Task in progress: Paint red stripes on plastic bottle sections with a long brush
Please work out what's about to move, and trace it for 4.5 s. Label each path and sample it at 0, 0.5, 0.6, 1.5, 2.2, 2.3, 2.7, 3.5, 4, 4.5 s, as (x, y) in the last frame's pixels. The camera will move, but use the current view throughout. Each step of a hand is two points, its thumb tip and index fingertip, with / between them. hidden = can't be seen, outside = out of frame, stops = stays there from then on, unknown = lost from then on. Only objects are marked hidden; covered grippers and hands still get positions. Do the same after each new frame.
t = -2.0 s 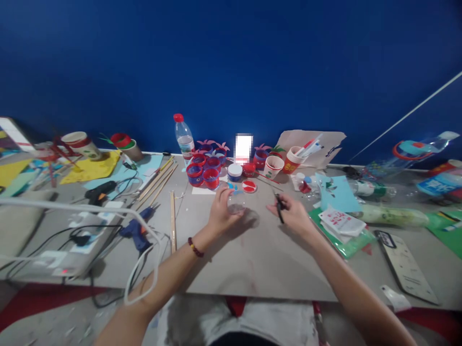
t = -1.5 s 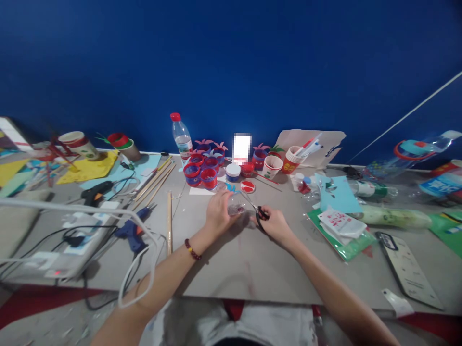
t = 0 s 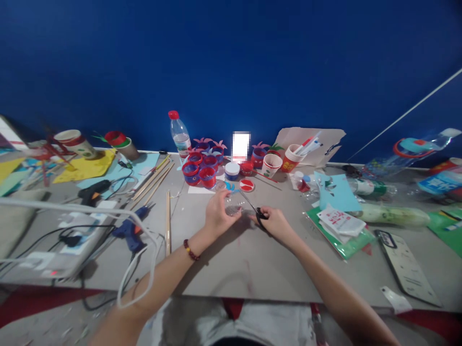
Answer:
left hand: (239, 207)/(231, 193) (241, 209)/(235, 194) (240, 208)/(234, 194) (245, 207)/(235, 190) (247, 212)/(235, 193) (246, 213)/(235, 193) (245, 210)/(234, 194) (241, 210)/(235, 195) (243, 213)/(235, 196) (244, 214)/(237, 196)

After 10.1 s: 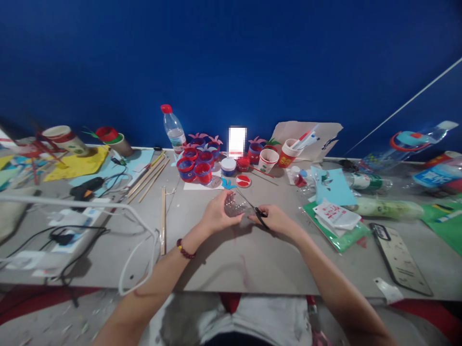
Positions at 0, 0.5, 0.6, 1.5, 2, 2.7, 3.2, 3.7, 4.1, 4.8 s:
clear plastic bottle section: (234, 205) (233, 204) (233, 204) (232, 205) (233, 206) (220, 190) (229, 195) stops
black-handled scissors: (256, 211) (256, 211) (256, 210) (256, 211) (256, 212) (257, 208) (259, 207) (258, 208) (257, 207) (265, 202)
left hand: (242, 216)/(235, 197) (243, 215)/(234, 197) (243, 215)/(234, 196) (241, 212)/(238, 196) (241, 215)/(239, 199) (230, 197)/(219, 182) (231, 195)/(227, 184) (228, 192)/(230, 189) (233, 197)/(231, 187) (236, 202)/(227, 183)
right hand: (249, 218)/(261, 222) (249, 216)/(262, 221) (249, 215)/(262, 221) (248, 217)/(256, 221) (246, 218)/(260, 223) (246, 214)/(257, 218) (248, 211)/(255, 214) (247, 212)/(252, 214) (247, 213)/(252, 214) (253, 203)/(258, 211)

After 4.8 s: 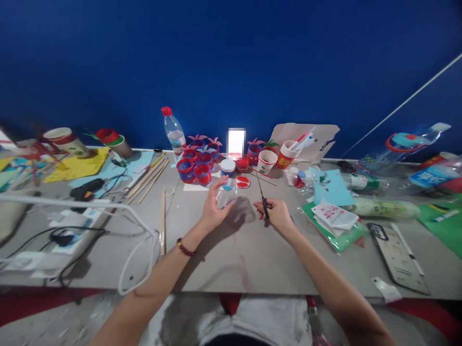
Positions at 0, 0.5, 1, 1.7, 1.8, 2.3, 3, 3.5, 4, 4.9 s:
black-handled scissors: (263, 203) (261, 202) (261, 195) (280, 197) (280, 197) (273, 191) stops
long red paintbrush: (263, 179) (263, 179) (263, 179) (263, 179) (263, 179) (263, 179) (253, 168) (253, 168) (264, 172) (284, 201)
left hand: (235, 203)/(226, 184) (216, 185)/(225, 185) (213, 182)/(224, 183) (220, 188)/(228, 186) (221, 188)/(227, 186) (220, 186)/(224, 186) (219, 185)/(225, 185) (219, 185)/(225, 186) (218, 186)/(225, 187) (223, 189)/(228, 188)
right hand: (252, 203)/(257, 212) (250, 205)/(254, 210) (259, 205)/(261, 205) (284, 202)/(289, 204) (285, 201)/(289, 204) (270, 180)/(270, 180) (248, 171)/(247, 166) (250, 168)/(247, 167) (264, 178)/(264, 173) (277, 195)/(272, 190)

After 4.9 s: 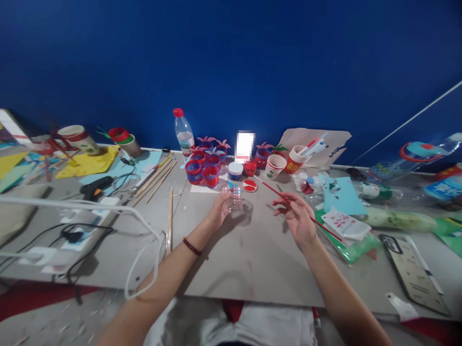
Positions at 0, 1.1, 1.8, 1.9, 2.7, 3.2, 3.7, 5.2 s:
clear plastic bottle section: (234, 199) (238, 204) (237, 202) (237, 203) (240, 207) (239, 206) (238, 203) (237, 201)
long red paintbrush: (297, 208) (303, 206) (307, 206) (306, 207) (302, 210) (305, 209) (312, 210) (325, 205)
left hand: (232, 192)/(236, 191) (247, 205)/(240, 197) (243, 200)/(241, 195) (242, 199)/(242, 196) (246, 203)/(243, 200) (245, 203)/(243, 200) (240, 199)/(243, 196) (243, 200)/(241, 197)
right hand: (289, 201)/(283, 195) (282, 200)/(281, 201) (289, 199)/(288, 199) (287, 202)/(285, 201) (282, 204)/(278, 205) (285, 203)/(280, 205) (290, 203)/(285, 203) (298, 194)/(293, 194)

